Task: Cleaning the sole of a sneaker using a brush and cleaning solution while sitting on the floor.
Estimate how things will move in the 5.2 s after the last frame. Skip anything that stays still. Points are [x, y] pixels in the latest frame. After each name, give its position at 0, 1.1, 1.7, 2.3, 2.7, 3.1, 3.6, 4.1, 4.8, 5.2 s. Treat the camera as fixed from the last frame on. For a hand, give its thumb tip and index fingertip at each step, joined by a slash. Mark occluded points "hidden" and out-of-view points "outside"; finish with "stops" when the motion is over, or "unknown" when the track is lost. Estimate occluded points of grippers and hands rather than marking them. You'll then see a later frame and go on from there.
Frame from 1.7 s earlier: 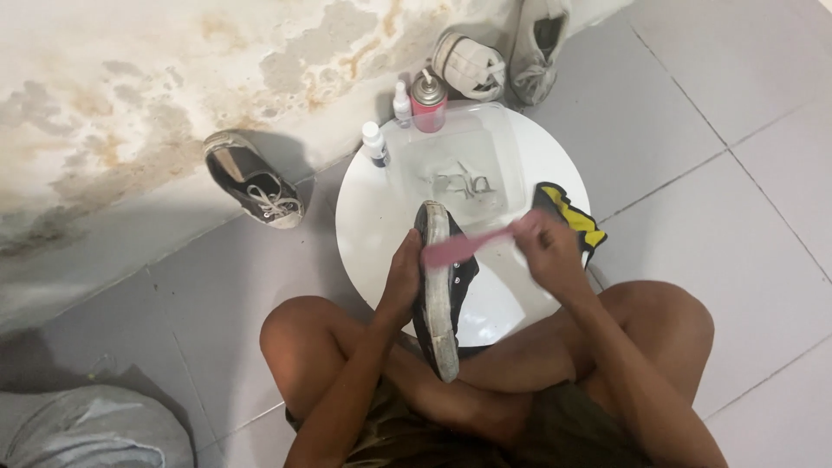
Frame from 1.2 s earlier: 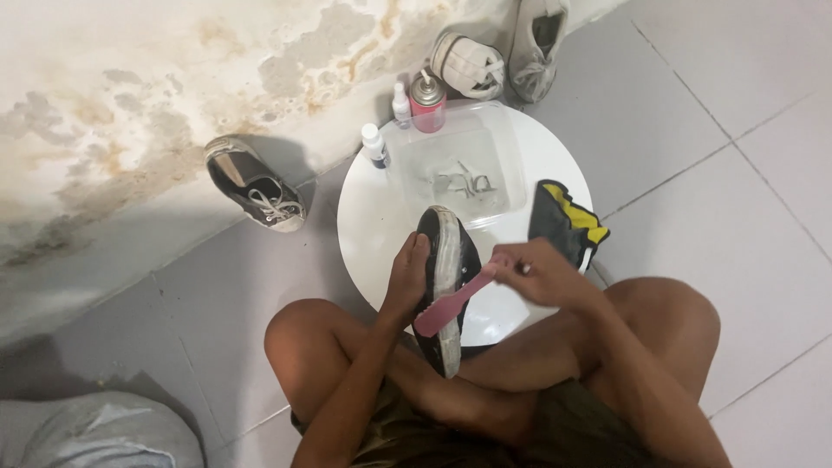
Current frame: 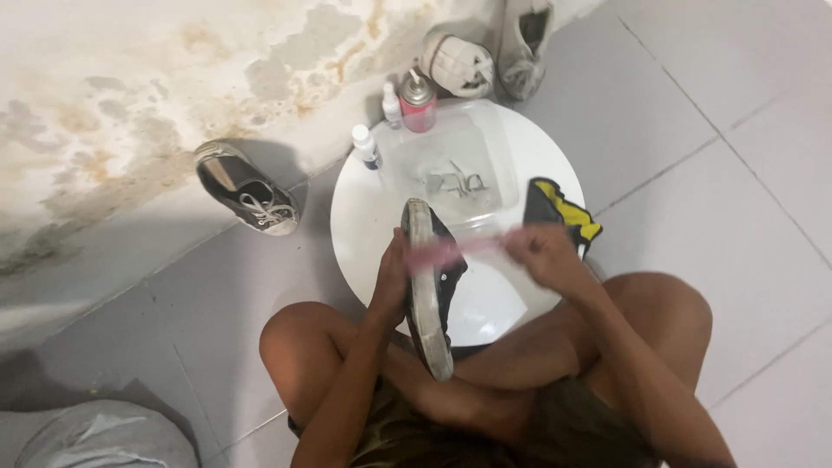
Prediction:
black sneaker without laces: [429, 286] [428, 285] [397, 261] [401, 258] [420, 284] [414, 282] [420, 286] [425, 292] [425, 296] [429, 283]
pink scrubbing brush: [458, 248] [448, 306] [493, 209] [456, 227] [453, 300] [470, 235] [459, 285] [458, 277] [455, 259] [460, 306]
left hand: [396, 228]/[429, 240] [398, 227]/[428, 234] [323, 246]/[373, 217] [359, 245]/[376, 223] [382, 239]/[414, 244] [375, 232]/[409, 240] [387, 237]/[418, 250] [392, 236]/[420, 255] [395, 235]/[419, 256] [389, 244]/[420, 243]
right hand: [504, 245]/[517, 263] [486, 289]/[484, 302] [503, 201]/[520, 229] [506, 232]/[505, 260] [485, 271]/[509, 295] [519, 228]/[530, 261] [501, 265]/[514, 291] [501, 261]/[514, 284] [502, 253]/[513, 279] [495, 276]/[521, 293]

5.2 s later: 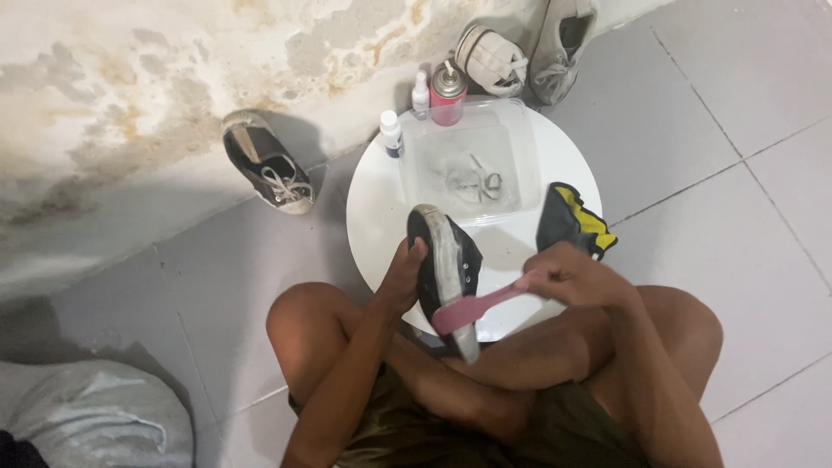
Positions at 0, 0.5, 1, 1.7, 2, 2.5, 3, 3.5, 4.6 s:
black sneaker without laces: [447, 278] [428, 249] [479, 318] [473, 353] [450, 343] [452, 335] [455, 326] [490, 347] [496, 365]
pink scrubbing brush: [481, 303] [527, 200] [527, 203] [510, 212] [524, 213] [522, 232] [512, 362] [514, 356] [549, 355]
left hand: [412, 236]/[440, 238] [402, 275]/[405, 229] [488, 366]/[449, 331] [485, 388]/[489, 384] [459, 380]/[470, 375] [458, 340]/[469, 353] [464, 351]/[476, 352] [464, 379]/[477, 373] [473, 382]/[485, 391]
right hand: [520, 276]/[543, 295] [554, 210]/[553, 225] [549, 224]/[545, 209] [530, 219]/[526, 213] [541, 218]/[525, 206] [531, 260]/[528, 246] [541, 391]/[517, 352] [524, 349]/[527, 313] [567, 369]/[555, 356]

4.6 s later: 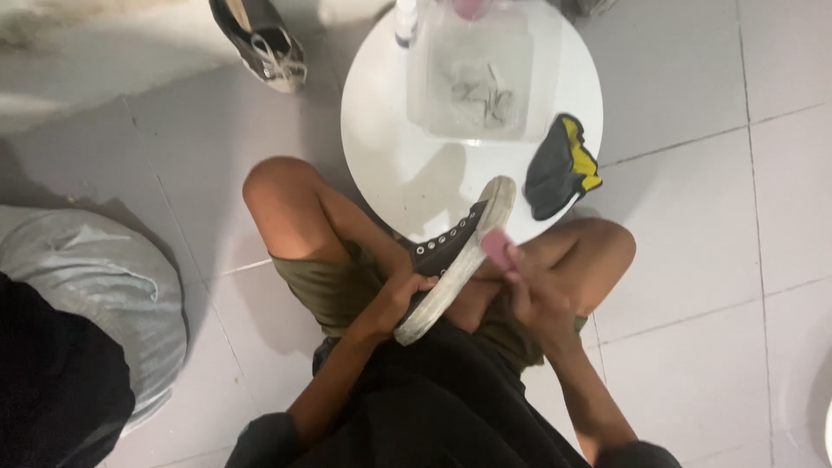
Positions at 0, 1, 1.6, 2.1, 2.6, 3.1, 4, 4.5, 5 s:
black sneaker without laces: [455, 259] [451, 259] [440, 254] [438, 234] [435, 241] [439, 253] [433, 264] [436, 257] [434, 255]
pink scrubbing brush: [504, 259] [468, 291] [483, 253] [454, 296] [467, 292] [482, 252] [455, 290] [450, 277] [444, 292]
left hand: [431, 270]/[439, 278] [427, 278]/[446, 296] [415, 274]/[419, 296] [419, 276]/[423, 267] [415, 268]/[424, 287] [421, 273]/[420, 300] [413, 290]/[423, 302] [413, 275]/[435, 302] [405, 282]/[416, 302]
right hand: [516, 273]/[510, 261] [469, 309]/[476, 312] [499, 271]/[482, 254] [466, 310]/[456, 304] [476, 296]/[449, 281] [489, 269]/[488, 261] [468, 303]/[441, 281] [455, 293]/[439, 262] [462, 299]/[426, 289]

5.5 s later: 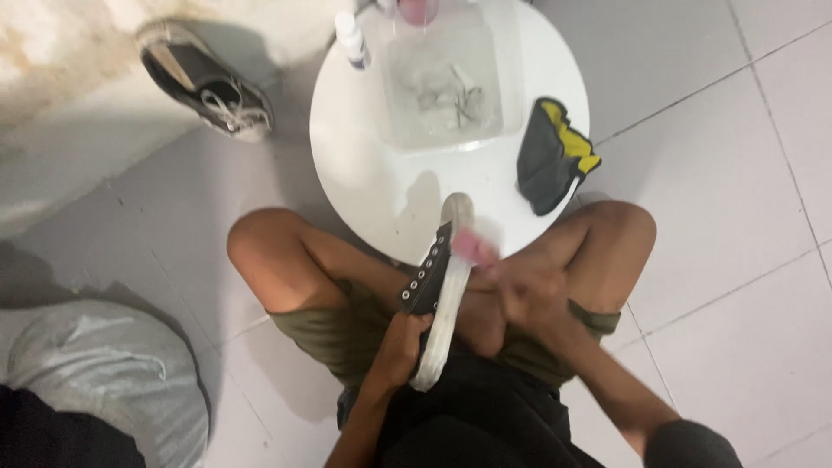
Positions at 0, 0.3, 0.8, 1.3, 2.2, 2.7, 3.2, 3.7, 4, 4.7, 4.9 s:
black sneaker without laces: [439, 289] [437, 287] [434, 280] [437, 279] [410, 271] [419, 275] [399, 270] [399, 275] [402, 265] [459, 257] [426, 221]
pink scrubbing brush: [482, 255] [477, 268] [449, 316] [449, 362] [479, 228] [502, 155] [513, 112] [528, 116] stops
gray and yellow cloth: [554, 156] [554, 156] [554, 156] [554, 156] [554, 156] [554, 156] [554, 156] [554, 156] [569, 148] [535, 193] [449, 250]
left hand: [427, 319]/[435, 341] [424, 321]/[442, 339] [413, 308]/[426, 326] [423, 318]/[429, 320] [392, 320]/[407, 294] [388, 318]/[405, 315] [391, 310]/[403, 300] [401, 295]/[402, 303] [392, 286]/[391, 264] [446, 241]/[462, 246] [411, 241]/[428, 227]
right hand: [505, 275]/[506, 285] [499, 281]/[486, 275] [457, 327]/[431, 319] [464, 372]/[452, 367] [495, 240]/[487, 208] [515, 172]/[517, 139] [525, 122]/[527, 111] [554, 87]/[547, 65] [577, 137]/[603, 114] [523, 224]/[549, 182] [478, 291]/[462, 250]

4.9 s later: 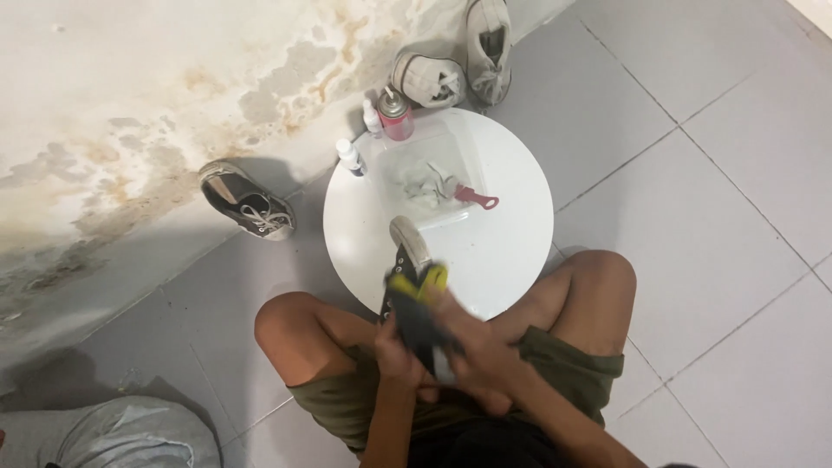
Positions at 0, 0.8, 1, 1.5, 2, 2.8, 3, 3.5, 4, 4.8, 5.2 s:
black sneaker without laces: [407, 292] [393, 305] [398, 311] [391, 316] [406, 326] [400, 301] [406, 290] [415, 284] [429, 296] [422, 309] [416, 287]
pink scrubbing brush: [471, 195] [471, 195] [471, 195] [471, 195] [471, 195] [471, 195] [471, 195] [471, 195] [471, 195] [452, 206] [451, 202]
gray and yellow cloth: [419, 309] [418, 384] [453, 333] [406, 331] [435, 246] [532, 258] [509, 245] [502, 239] stops
left hand: [396, 312]/[409, 298] [361, 305]/[383, 291] [365, 307]/[397, 295] [356, 307]/[385, 301] [366, 310]/[398, 305] [342, 301]/[369, 284] [349, 292]/[381, 277] [370, 299]/[407, 291] [418, 331]/[414, 305] [416, 337]/[415, 325] [394, 308]/[398, 306]
right hand: [450, 343]/[427, 306] [449, 397]/[438, 407] [478, 329]/[456, 326] [439, 382]/[426, 389] [456, 294]/[444, 288] [536, 248]/[535, 235] [496, 260]/[514, 226] [424, 329]/[457, 230] [434, 309]/[464, 251] [460, 210]/[471, 193] [478, 219]/[477, 206]

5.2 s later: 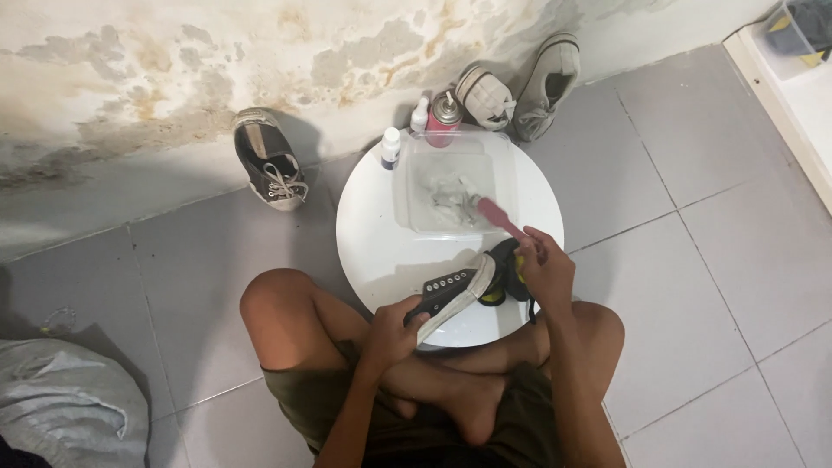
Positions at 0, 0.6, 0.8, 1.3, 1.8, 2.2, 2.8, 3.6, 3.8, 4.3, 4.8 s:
black sneaker without laces: [450, 295] [442, 302] [456, 306] [469, 311] [470, 305] [470, 307] [457, 303] stops
pink scrubbing brush: [504, 222] [501, 291] [478, 326] [527, 309] [484, 329] [507, 321] [520, 293] [503, 291] [509, 300] [496, 270] [496, 275]
left hand: [426, 310]/[425, 309] [417, 307]/[430, 299] [423, 325]/[444, 300] [441, 341]/[465, 296] [437, 340]/[459, 291] [449, 342]/[459, 290] [442, 344]/[449, 293] [459, 315]/[460, 275] [450, 322]/[449, 277] [457, 318]/[463, 275] [453, 321]/[459, 275]
right hand: [524, 244]/[524, 232] [510, 318]/[495, 318] [473, 341]/[473, 323] [509, 327]/[514, 307] [476, 360]/[469, 355] [479, 341]/[477, 329] [513, 316]/[509, 292] [496, 308]/[484, 288] [494, 315]/[497, 283] [481, 292]/[485, 261] [480, 306]/[483, 271]

